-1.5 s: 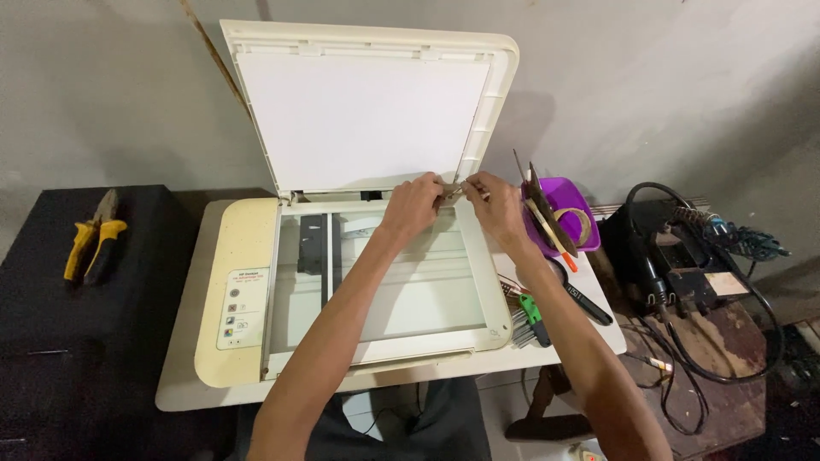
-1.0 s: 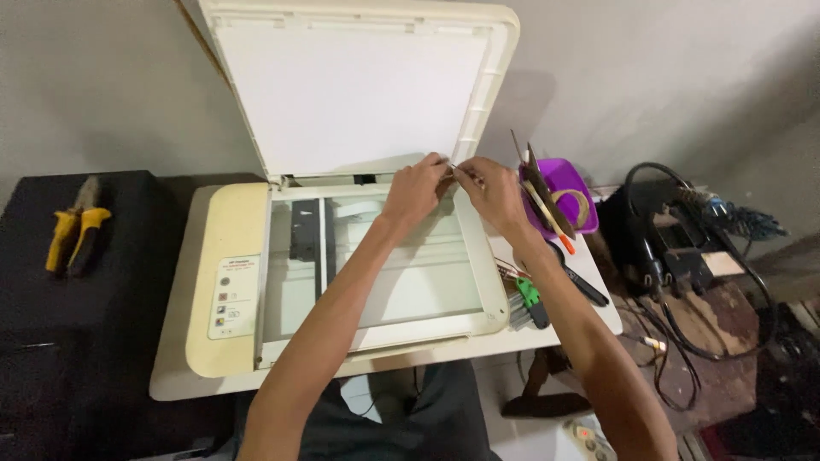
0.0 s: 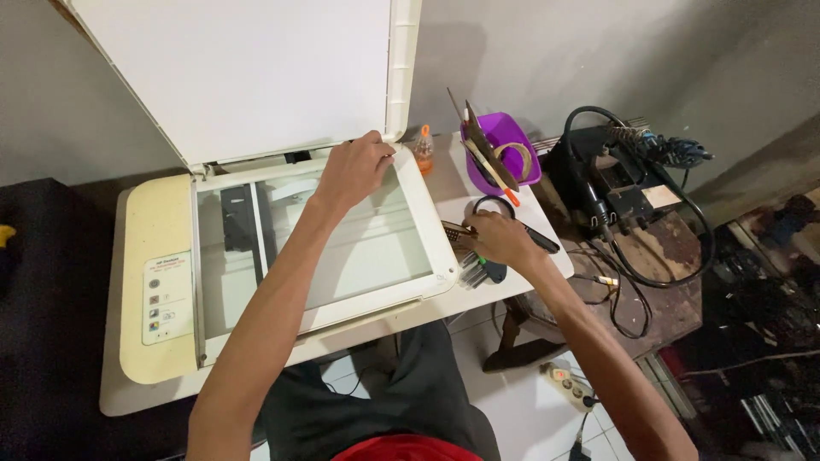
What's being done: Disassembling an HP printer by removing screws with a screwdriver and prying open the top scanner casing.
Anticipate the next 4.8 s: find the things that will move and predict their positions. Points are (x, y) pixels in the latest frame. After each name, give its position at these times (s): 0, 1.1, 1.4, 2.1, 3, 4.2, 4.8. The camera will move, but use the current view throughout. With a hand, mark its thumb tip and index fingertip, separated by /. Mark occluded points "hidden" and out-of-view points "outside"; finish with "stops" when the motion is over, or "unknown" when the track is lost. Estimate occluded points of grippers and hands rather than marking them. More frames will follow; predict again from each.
screwdriver with red, white and black handle: (461, 233) (465, 222) (471, 226) (477, 194) (438, 133) (439, 138) (446, 131)
left hand: (387, 159)/(388, 161) (385, 165)/(388, 166) (385, 165)/(387, 166) (374, 159)/(376, 157) (371, 160)/(366, 160) (391, 144)/(397, 147) (398, 145)/(402, 148)
right hand: (470, 241)/(466, 225) (469, 233)/(470, 224) (471, 241)/(471, 228) (462, 209)/(476, 208) (438, 126)/(436, 133) (413, 140)/(410, 140) (414, 139)/(414, 143)

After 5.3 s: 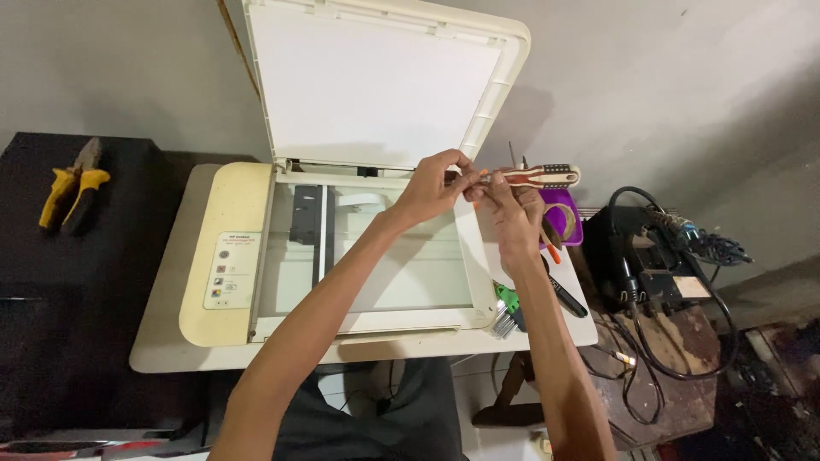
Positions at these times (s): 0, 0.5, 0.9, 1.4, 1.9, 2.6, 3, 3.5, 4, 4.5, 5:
screwdriver with red, white and black handle: (525, 177) (544, 173) (548, 173) (561, 171) (527, 157) (497, 153) (495, 153) (479, 146) (455, 134) (459, 132) (536, 124)
left hand: (472, 176)/(476, 179) (473, 178)/(480, 181) (476, 174)/(478, 178) (476, 174)/(478, 177) (432, 137)/(443, 138) (411, 118)/(427, 127) (419, 125)/(432, 132) (440, 170)/(447, 166) (432, 181)/(444, 184) (440, 176)/(449, 177) (479, 176)/(480, 182)
right hand: (495, 172)/(485, 180) (516, 177)/(510, 179) (522, 176)/(519, 187) (539, 173)/(534, 198) (504, 158)/(504, 160) (481, 158)/(486, 158) (480, 158)/(486, 155) (463, 161)/(478, 152) (447, 150)/(469, 148) (453, 147)/(469, 144) (528, 134)/(530, 132)

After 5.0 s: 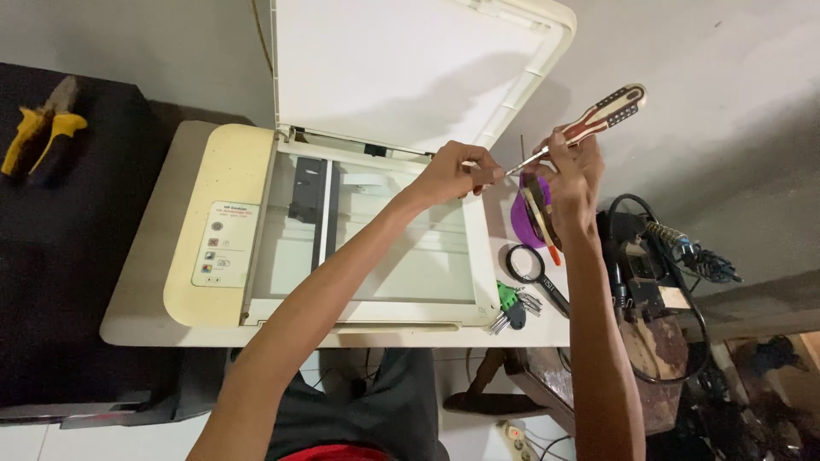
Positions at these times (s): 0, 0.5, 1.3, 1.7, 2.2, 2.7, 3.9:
screwdriver with red, white and black handle: (583, 128) (564, 191) (606, 332) (590, 351) (588, 356) (604, 373) (604, 373)
left hand: (499, 173)/(499, 179) (472, 177)/(475, 176) (467, 173)/(463, 174) (457, 167)/(455, 172) (455, 175)/(458, 173) (445, 159)/(447, 157) (466, 165)/(469, 159)
right hand: (558, 135)/(558, 132) (547, 218)/(547, 218) (597, 346)/(590, 337) (585, 358)/(587, 356) (583, 352)/(596, 349) (464, 215)/(467, 205) (476, 181)/(482, 162)

